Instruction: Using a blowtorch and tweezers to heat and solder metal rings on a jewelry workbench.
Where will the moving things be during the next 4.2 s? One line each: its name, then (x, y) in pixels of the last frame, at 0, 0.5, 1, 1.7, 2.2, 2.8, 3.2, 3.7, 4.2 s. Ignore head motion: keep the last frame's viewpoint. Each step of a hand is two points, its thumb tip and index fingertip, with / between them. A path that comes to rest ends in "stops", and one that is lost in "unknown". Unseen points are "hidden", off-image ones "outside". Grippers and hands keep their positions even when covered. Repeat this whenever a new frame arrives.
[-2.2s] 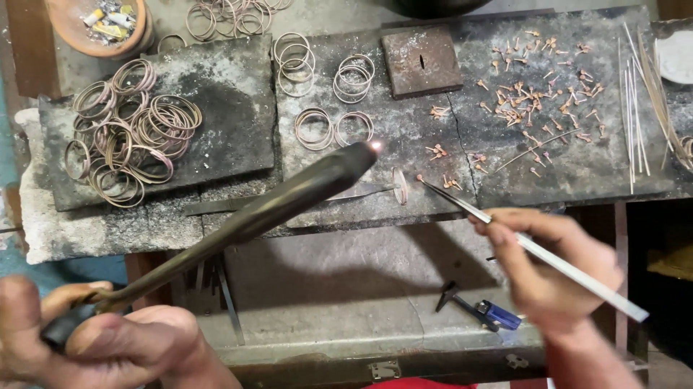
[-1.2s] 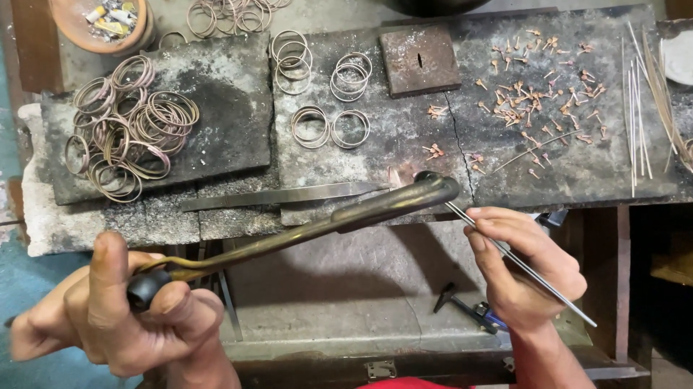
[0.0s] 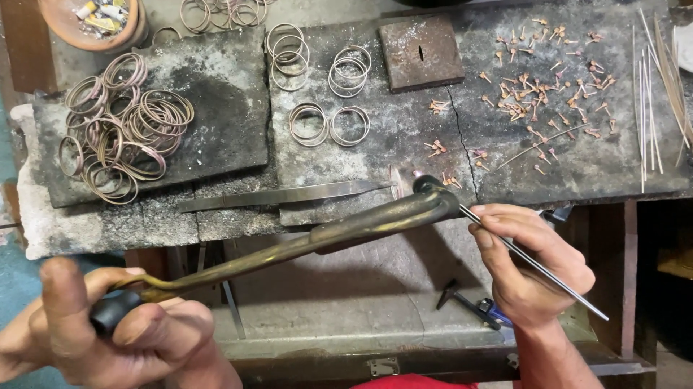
brass blowtorch: (284, 251) (286, 252) (287, 254) (289, 251) (290, 254) (292, 252) (292, 251) (235, 244) (222, 239)
steel tweezers: (520, 253) (517, 255) (515, 257) (512, 258) (511, 260) (507, 264) (504, 265) (501, 261) (489, 272)
tiny copper stud: (417, 174) (416, 175) (416, 175) (416, 172) (416, 172) (417, 172) (416, 170) (416, 172) (445, 177)
left hand: (130, 320)/(43, 265) (162, 319)/(102, 262) (167, 314)/(72, 264) (137, 318)/(66, 259) (163, 299)/(50, 265) (145, 319)/(74, 257) (139, 311)/(70, 261) (71, 331)/(18, 277) (83, 317)/(9, 276)
right hand: (479, 226)/(486, 222) (478, 228)/(486, 223) (476, 230)/(484, 225) (474, 229)/(482, 224) (473, 229)/(481, 226) (474, 234)/(480, 229) (471, 233)/(478, 228) (473, 234)/(479, 229) (473, 254)/(483, 250)

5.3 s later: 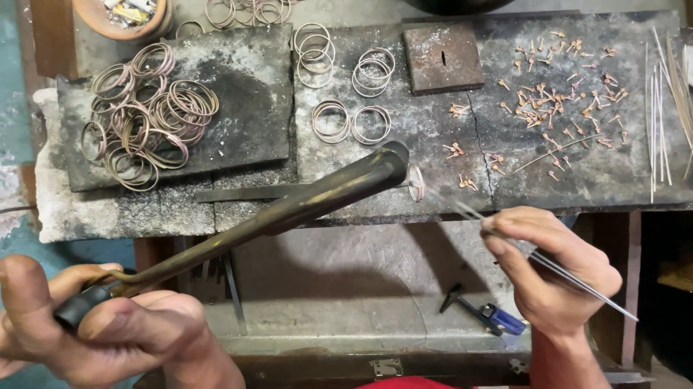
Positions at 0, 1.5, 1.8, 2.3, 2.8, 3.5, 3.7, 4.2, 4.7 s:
steel tweezers: (545, 260) (511, 251) (520, 262) (552, 243) (547, 247) (537, 236) (533, 244) (518, 258) (509, 248)
tiny copper stud: hidden hidden hidden hidden hidden hidden hidden (435, 176) (423, 190)
left hand: (93, 318)/(13, 265) (106, 315)/(30, 258) (95, 323)/(22, 270) (95, 322)/(18, 264) (96, 319)/(20, 261) (97, 323)/(17, 263) (89, 325)/(4, 268) (91, 320)/(6, 267) (98, 320)/(19, 264)
right hand: (485, 238)/(500, 226) (487, 237)/(499, 226) (494, 251)/(513, 237) (515, 227)/(520, 218) (500, 234)/(510, 226) (492, 227)/(500, 212) (504, 247)/(514, 226) (491, 236)/(497, 231) (484, 241)/(490, 225)

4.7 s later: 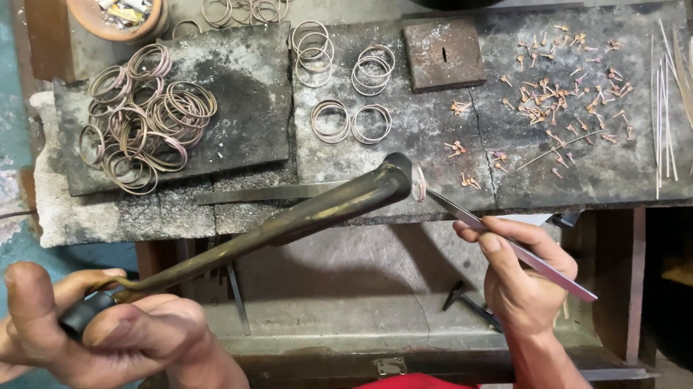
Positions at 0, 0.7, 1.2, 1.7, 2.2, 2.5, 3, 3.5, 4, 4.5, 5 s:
brass blowtorch: (246, 243) (246, 244) (249, 245) (288, 254) (286, 256) (285, 256) (290, 257) (288, 259) (284, 261) (282, 267) (280, 267)
steel tweezers: (511, 245) (511, 242) (530, 239) (508, 242) (506, 234) (509, 234) (510, 231) stops
left hand: (97, 327)/(16, 271) (92, 327)/(12, 275) (96, 329)/(11, 274) (138, 322)/(85, 253) (132, 328)/(72, 257) (132, 326)/(75, 259) (133, 322)/(79, 255) (130, 323)/(70, 257) (132, 328)/(64, 262) (130, 335)/(65, 268) (125, 336)/(55, 273)
right hand: (486, 238)/(492, 223) (490, 231)/(490, 220) (509, 228)/(511, 218) (500, 241)/(511, 235) (498, 234)/(504, 223) (500, 235)/(507, 225) (502, 231)/(506, 219) stops

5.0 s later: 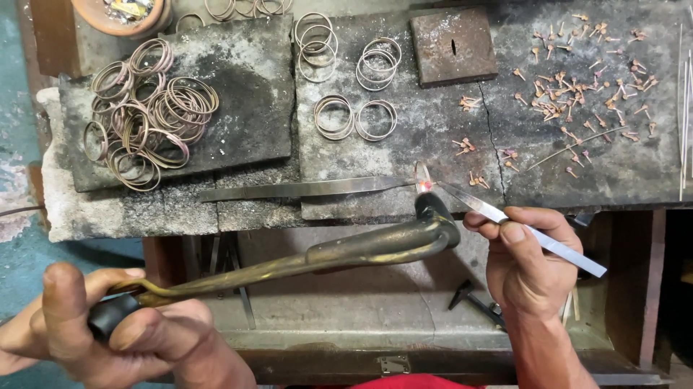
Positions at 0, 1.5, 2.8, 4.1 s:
left hand: (121, 336)/(52, 272) (119, 327)/(45, 274) (127, 321)/(49, 270) (120, 329)/(40, 280)

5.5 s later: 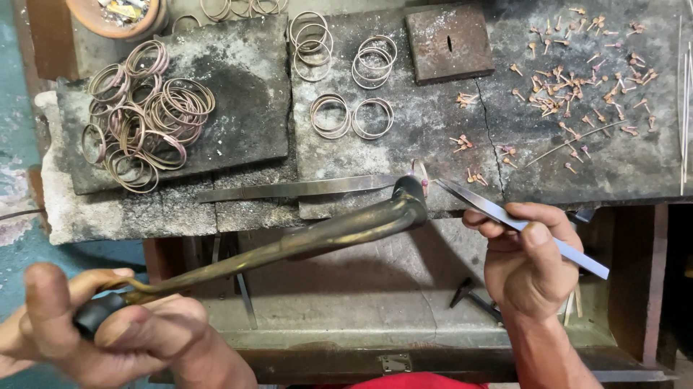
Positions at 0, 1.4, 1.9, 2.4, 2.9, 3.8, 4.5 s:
brass blowtorch: (263, 255) (299, 228) (268, 232) (283, 266) (276, 272) stops
left hand: (142, 316)/(128, 316) (180, 279)/(147, 222) (131, 303)/(83, 242) (127, 338)/(62, 273) (112, 331)/(42, 277) (116, 332)/(47, 279) (117, 332)/(50, 276)
right hand: (529, 231)/(515, 211) (507, 229)/(507, 215) stops

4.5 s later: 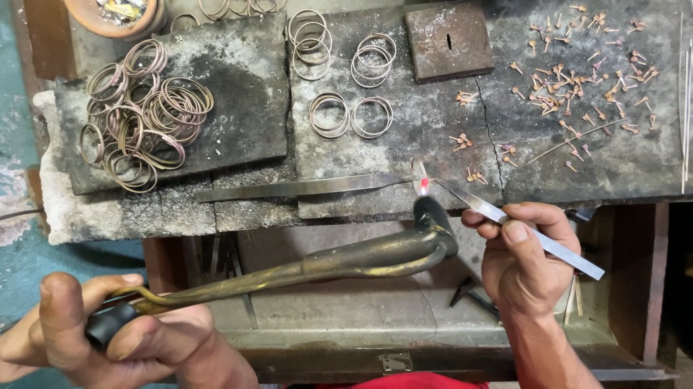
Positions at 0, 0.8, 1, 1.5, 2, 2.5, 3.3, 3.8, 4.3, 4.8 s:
brass blowtorch: (276, 276) (276, 274) (275, 270) (235, 233) (189, 65) (418, 59) (165, 70) (227, 59) (430, 63) (420, 66)
steel tweezers: (519, 228) (518, 228) (518, 228) (520, 228) (518, 250) (541, 257) (497, 165) (615, 168) (602, 190) (557, 146)
thin metal ring: (420, 176) (420, 176) (420, 176) (420, 176) (420, 176) (434, 169) hidden hidden hidden hidden
thin metal ring: (372, 117) (372, 117) (372, 117) (372, 117) (372, 117) (372, 117) (372, 117) (427, 158) (441, 163) (416, 165)
left hand: (116, 335)/(48, 279) (118, 333)/(50, 276) (116, 332)/(43, 276) (98, 305)/(15, 275) (179, 196)/(106, 170) (323, 198)/(311, 175) (207, 219)/(163, 220) (230, 211)/(194, 203) (326, 198)/(316, 172) (321, 198)/(313, 170)
right hand: (512, 227)/(514, 211) (512, 227)/(513, 211) (512, 226)/(512, 210) (529, 225)/(516, 209) (471, 229)/(488, 218) (484, 222)/(496, 215) (446, 150)/(454, 135) (543, 191)/(535, 151) (557, 205)/(545, 171) (518, 167)/(509, 151)

